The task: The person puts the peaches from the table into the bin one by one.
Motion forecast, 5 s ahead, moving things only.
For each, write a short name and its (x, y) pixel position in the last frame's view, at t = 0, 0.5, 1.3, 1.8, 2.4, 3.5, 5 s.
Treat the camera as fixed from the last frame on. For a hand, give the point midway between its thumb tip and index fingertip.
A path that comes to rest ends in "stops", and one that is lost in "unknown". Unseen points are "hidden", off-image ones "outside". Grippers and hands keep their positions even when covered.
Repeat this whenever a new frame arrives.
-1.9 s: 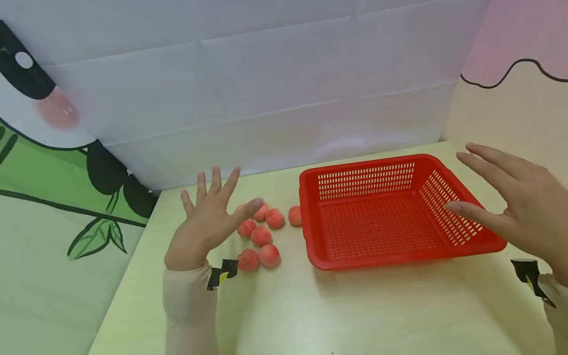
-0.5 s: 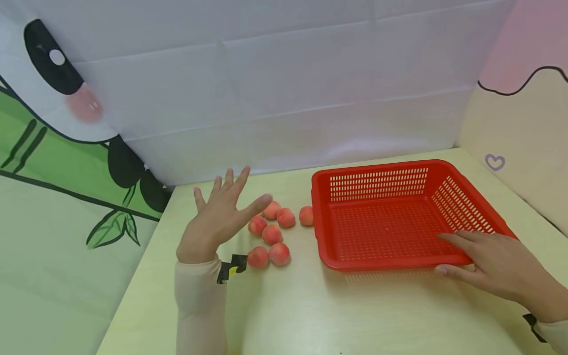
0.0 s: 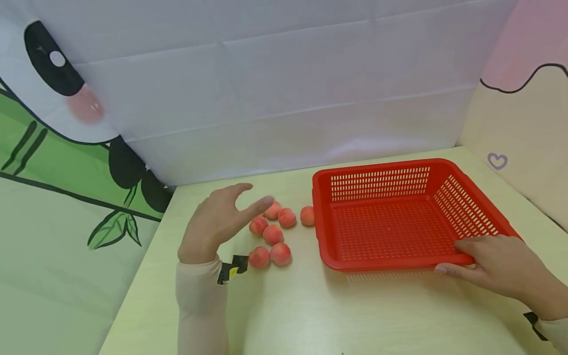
left hand: (253, 191) (253, 202) (258, 206) (263, 241) (261, 259) (260, 261) (254, 240)

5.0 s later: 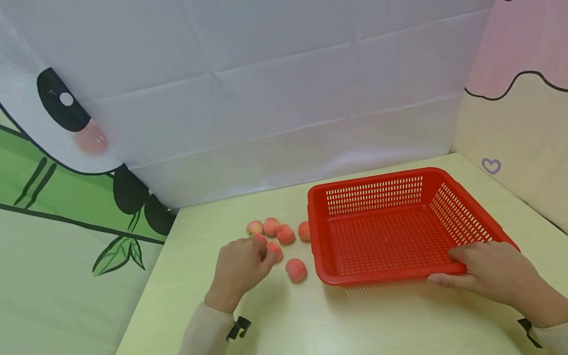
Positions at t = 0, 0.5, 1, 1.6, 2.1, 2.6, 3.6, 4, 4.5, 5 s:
left hand: (252, 256) (259, 248) (269, 235) (284, 217) (292, 207) (314, 204) (362, 201) (367, 188) (380, 180) (394, 180)

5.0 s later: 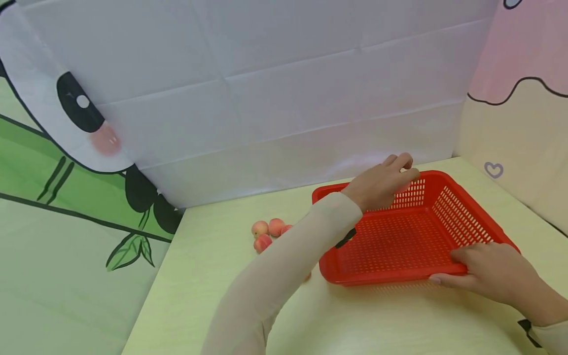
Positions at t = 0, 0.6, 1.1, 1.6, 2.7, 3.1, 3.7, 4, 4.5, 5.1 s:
pink peach: (406, 181) (410, 190) (413, 198) (412, 204) (414, 212) (414, 214) (414, 214) (413, 214) (411, 213) (401, 211)
left hand: (398, 183) (405, 188) (408, 199) (401, 204) (402, 215) (401, 216) (402, 215) (402, 213) (401, 213) (391, 203)

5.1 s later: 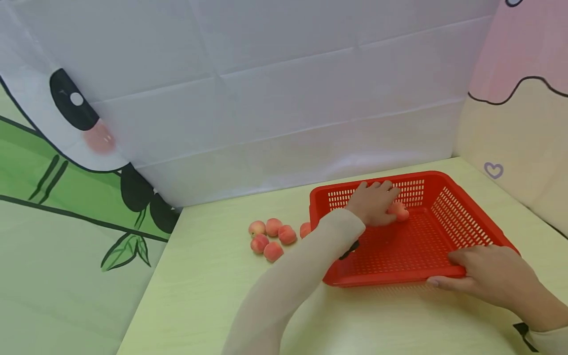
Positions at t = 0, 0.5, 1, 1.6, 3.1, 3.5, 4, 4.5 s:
left hand: (389, 204) (380, 187) (362, 178) (324, 193) (294, 253) (300, 259) (302, 264) (307, 268)

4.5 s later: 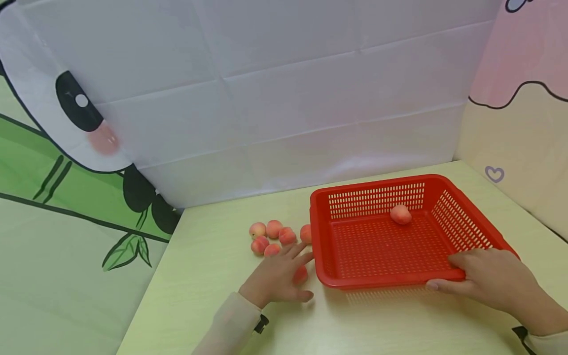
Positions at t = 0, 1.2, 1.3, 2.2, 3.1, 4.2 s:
left hand: (307, 270) (300, 280) (300, 281) (296, 286) (295, 282) (279, 254)

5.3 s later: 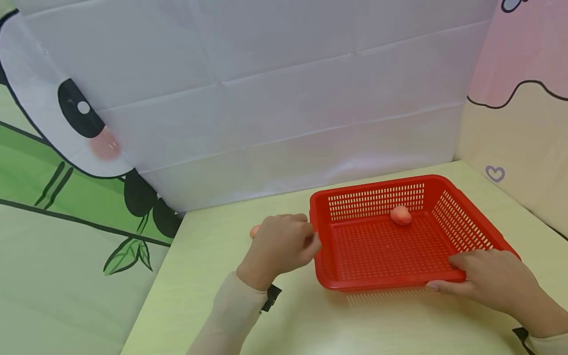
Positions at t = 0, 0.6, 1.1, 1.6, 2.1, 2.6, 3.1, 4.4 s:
pink peach: hidden hidden hidden hidden (375, 189) (379, 188) (380, 192) (384, 206)
left hand: (295, 241) (316, 225) (337, 209) (353, 205) (366, 197) (372, 189) (375, 192) (379, 210)

